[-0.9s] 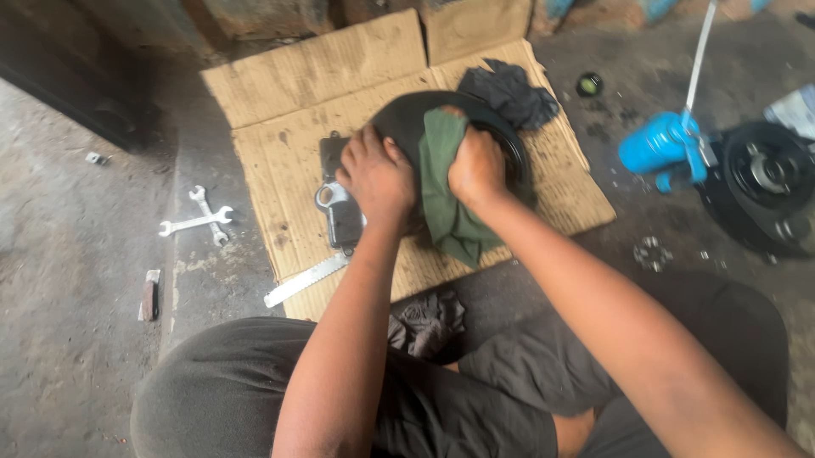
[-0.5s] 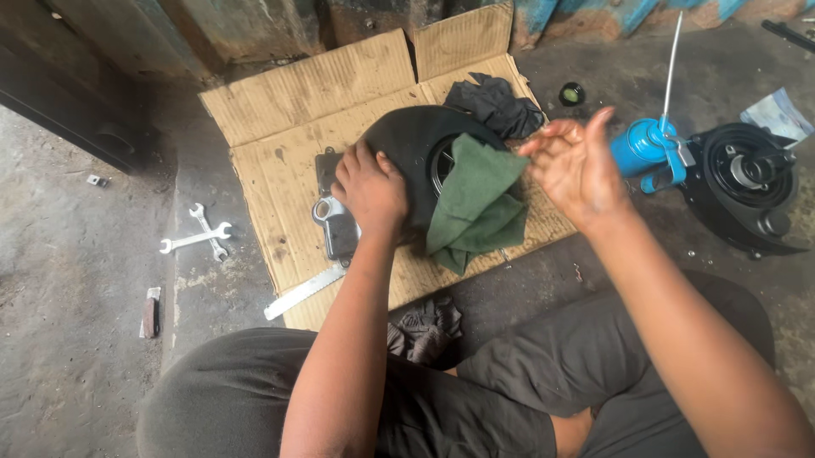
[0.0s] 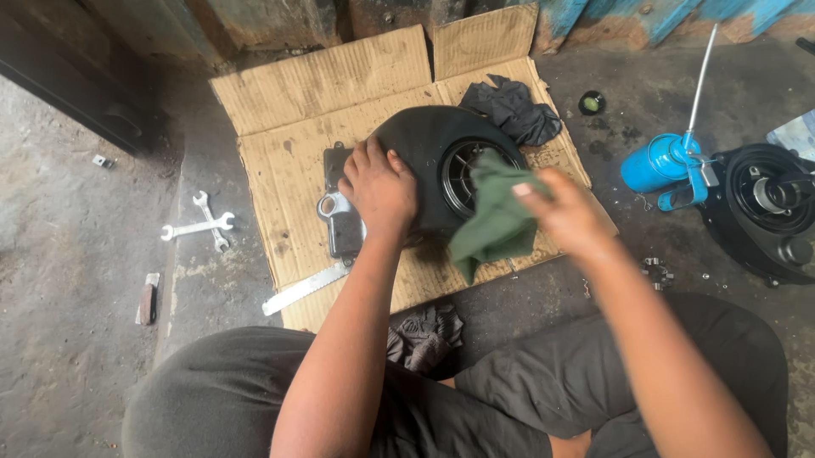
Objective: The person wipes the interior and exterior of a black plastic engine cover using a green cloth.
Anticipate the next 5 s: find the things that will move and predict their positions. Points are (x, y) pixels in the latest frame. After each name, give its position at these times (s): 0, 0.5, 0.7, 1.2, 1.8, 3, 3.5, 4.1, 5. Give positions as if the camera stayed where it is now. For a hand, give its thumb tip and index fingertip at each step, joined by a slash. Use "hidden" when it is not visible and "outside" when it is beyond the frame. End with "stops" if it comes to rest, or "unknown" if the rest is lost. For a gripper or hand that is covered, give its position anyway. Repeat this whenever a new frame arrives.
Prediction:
green cloth: (497, 216) (611, 176) (518, 202) (490, 196) (485, 196) (486, 195) (481, 196) (482, 193) (469, 193)
right hand: (515, 192)/(524, 195) (644, 157)/(666, 127) (539, 211)/(520, 167) (500, 215)/(490, 166) (504, 219)/(505, 209) (498, 221)/(504, 212) (485, 221)/(494, 207) (485, 221)/(490, 214) (491, 213)/(485, 206)

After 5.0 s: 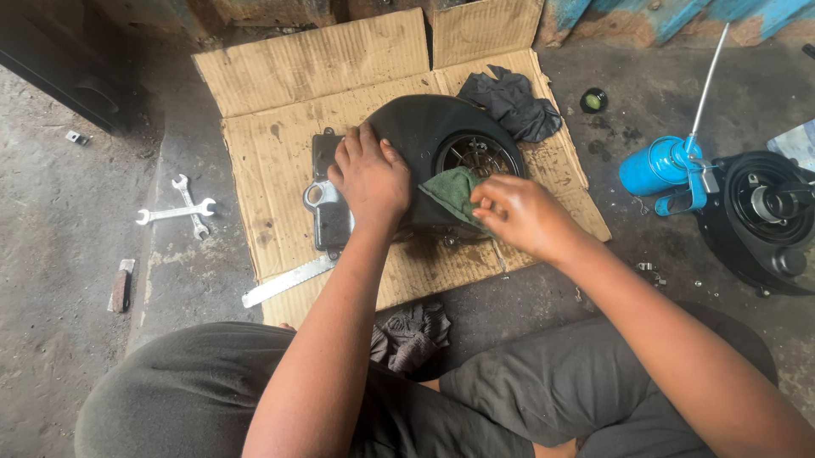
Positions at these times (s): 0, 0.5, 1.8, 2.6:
green cloth: (458, 192) (464, 189) (456, 181) (575, 213)
left hand: (386, 144)/(363, 124) (385, 143)/(362, 123) (384, 141)/(361, 120) (436, 148)/(444, 133)
right hand: (480, 213)/(475, 206) (468, 216)/(475, 210) (455, 202)/(464, 203) (618, 168)/(613, 172)

